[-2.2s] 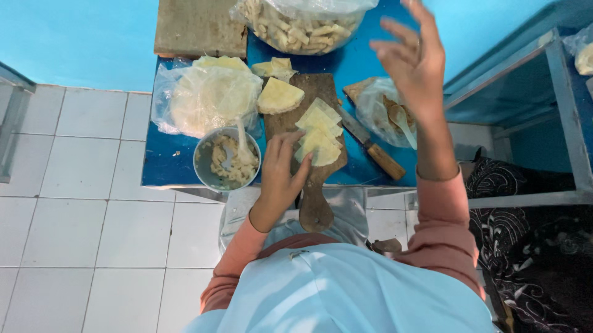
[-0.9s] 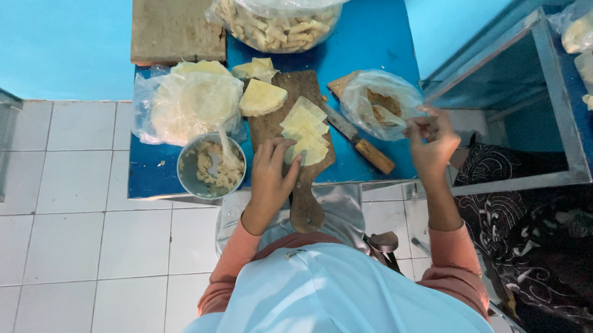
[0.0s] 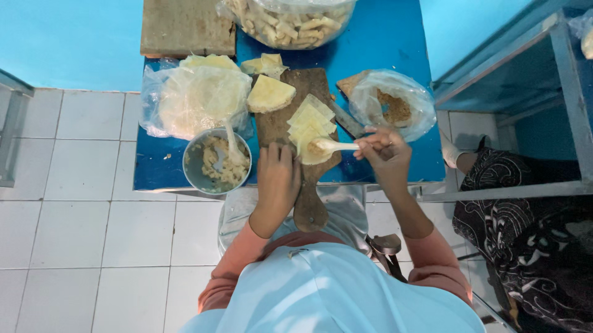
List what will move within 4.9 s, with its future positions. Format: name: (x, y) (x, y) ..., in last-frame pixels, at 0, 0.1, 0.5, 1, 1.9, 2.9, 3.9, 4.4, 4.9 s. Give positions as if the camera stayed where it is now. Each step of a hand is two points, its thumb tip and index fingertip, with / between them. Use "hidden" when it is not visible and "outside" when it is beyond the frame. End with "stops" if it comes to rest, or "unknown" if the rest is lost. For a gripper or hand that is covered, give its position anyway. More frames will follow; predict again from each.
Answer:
white plastic spoon: (335, 146) (332, 147) (324, 150) (406, 116) (397, 120) stops
left hand: (298, 160)/(292, 157) (299, 157)/(292, 155) (300, 153)/(293, 150) (303, 152)/(304, 146) (308, 162)/(312, 153) (309, 165)/(311, 154) (306, 158)/(309, 149) (305, 147)/(305, 143) (305, 143)/(304, 140)
right hand: (363, 144)/(369, 130) (359, 145)/(366, 131) (356, 156)/(356, 158) (434, 127)/(440, 128) (322, 155)/(331, 135) (323, 158)/(326, 131) (317, 155)/(314, 128) (319, 146)/(313, 125) (317, 143)/(315, 125)

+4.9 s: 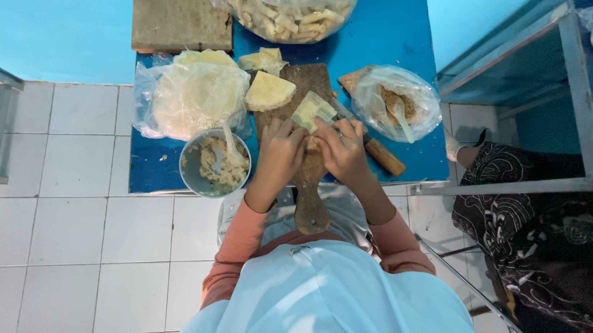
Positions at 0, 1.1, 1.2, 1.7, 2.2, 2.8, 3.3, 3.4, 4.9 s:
white plastic spoon: (402, 118) (402, 118) (402, 118) (402, 118) (402, 118) (400, 100) (409, 115) (410, 114) (409, 108)
thin yellow pastry wrapper: (311, 142) (319, 137) (323, 135) hidden hidden hidden hidden hidden hidden
left hand: (305, 140)/(304, 137) (325, 147)/(302, 112) (323, 147)/(298, 111) (319, 142)/(298, 113) (307, 143)/(291, 125) (303, 136)/(296, 120) (298, 137)/(297, 129) (298, 138)/(297, 130) (296, 135)/(295, 126)
right hand: (317, 139)/(316, 121) (329, 142)/(328, 105) (330, 141)/(330, 100) outside (401, 124)/(412, 89) (407, 108)/(414, 91) (424, 113)/(442, 99) (429, 112)/(448, 97) (416, 113)/(427, 101)

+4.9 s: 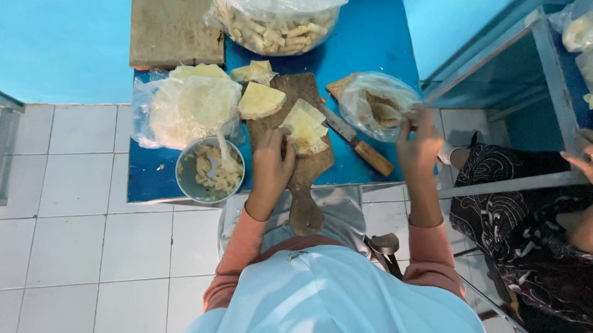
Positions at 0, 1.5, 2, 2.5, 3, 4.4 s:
white plastic spoon: (395, 110) (315, 143) (315, 143) (363, 127) (334, 142) (390, 119)
left hand: (289, 143)/(288, 134) (292, 142)/(290, 132) (289, 143)/(288, 132) (293, 141)/(293, 133) (291, 144)/(291, 134) (302, 150)/(305, 143)
right hand: (405, 117)/(414, 105) (341, 155)/(338, 155) (340, 155)/(339, 155) (391, 133)/(399, 128) (354, 139)/(368, 126) (320, 148)/(330, 126)

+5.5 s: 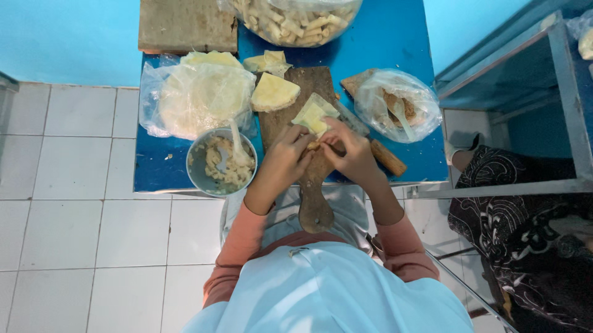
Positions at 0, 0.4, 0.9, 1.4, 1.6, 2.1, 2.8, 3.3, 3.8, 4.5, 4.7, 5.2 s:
thin yellow pastry wrapper: (314, 143) (316, 140) (317, 140) (312, 139) (313, 140) (313, 135) (312, 133) (310, 130) (317, 125) (321, 134) (320, 138) (319, 142)
left hand: (312, 155)/(314, 140) (311, 148)/(312, 141) (312, 139)/(313, 134) (307, 138)/(308, 136) (308, 147)/(310, 140) (308, 139)/(310, 133) (305, 129)/(305, 124) (304, 123)/(304, 107) (320, 135)/(312, 108) (317, 140)/(316, 112) (319, 146)/(323, 125) (321, 148)/(319, 134)
right hand: (322, 145)/(324, 120) (324, 146)/(323, 123) (322, 139)/(322, 112) (320, 147)/(321, 137) (321, 145)/(322, 129) (319, 138)/(318, 107) (316, 134)/(316, 109) (317, 128)/(313, 106) (333, 126)/(345, 92) (333, 137)/(330, 104) (332, 140)/(327, 107) (329, 146)/(342, 131)

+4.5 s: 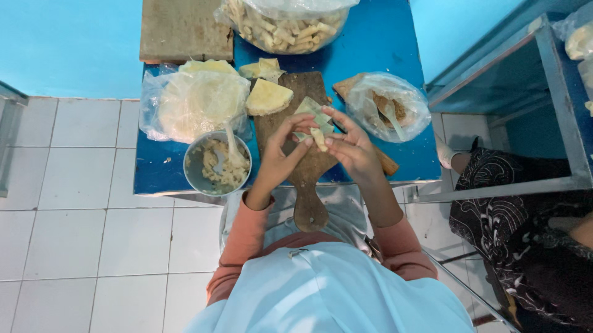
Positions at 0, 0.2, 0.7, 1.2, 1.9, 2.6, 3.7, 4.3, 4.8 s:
thin yellow pastry wrapper: (317, 138) (316, 142) (314, 145) (316, 152) (317, 154) (323, 155) (332, 126) hidden hidden
left hand: (313, 144)/(311, 116) (315, 150)/(318, 129) (316, 151)/(314, 138) (319, 157)/(315, 146) (317, 159)/(314, 147) (319, 159)/(314, 155) (315, 150)/(314, 136) (308, 140)/(303, 127) (305, 141)/(295, 131)
right hand: (329, 141)/(325, 109) (327, 144)/(322, 112) (324, 149)/(336, 133) (329, 156)/(329, 153) (326, 162)/(357, 122) (324, 163)/(353, 144) (349, 117)/(361, 75) (380, 31)/outside (396, 131)/(406, 107)

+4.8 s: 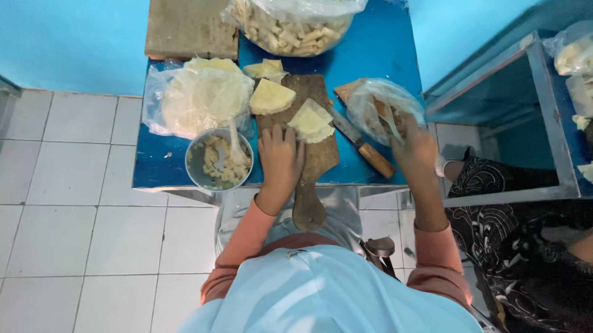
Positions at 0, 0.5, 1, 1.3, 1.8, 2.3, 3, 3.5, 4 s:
white plastic spoon: (390, 120) (394, 112) (390, 108) (393, 125) (403, 122) (331, 127) (388, 119) (396, 128) (361, 126)
left hand: (303, 143)/(294, 133) (298, 138)/(289, 134) (293, 138)/(291, 126) (293, 136)/(284, 125) (295, 135)/(289, 129) (293, 134)/(286, 118) (297, 132)/(290, 121) stops
right hand: (392, 137)/(402, 114) (399, 119)/(410, 93) (404, 124)/(398, 100) (404, 129)/(414, 109) (424, 124)/(440, 107) (352, 127)/(360, 110) (398, 128)/(400, 122) (416, 129)/(424, 116) (389, 128)/(396, 115)

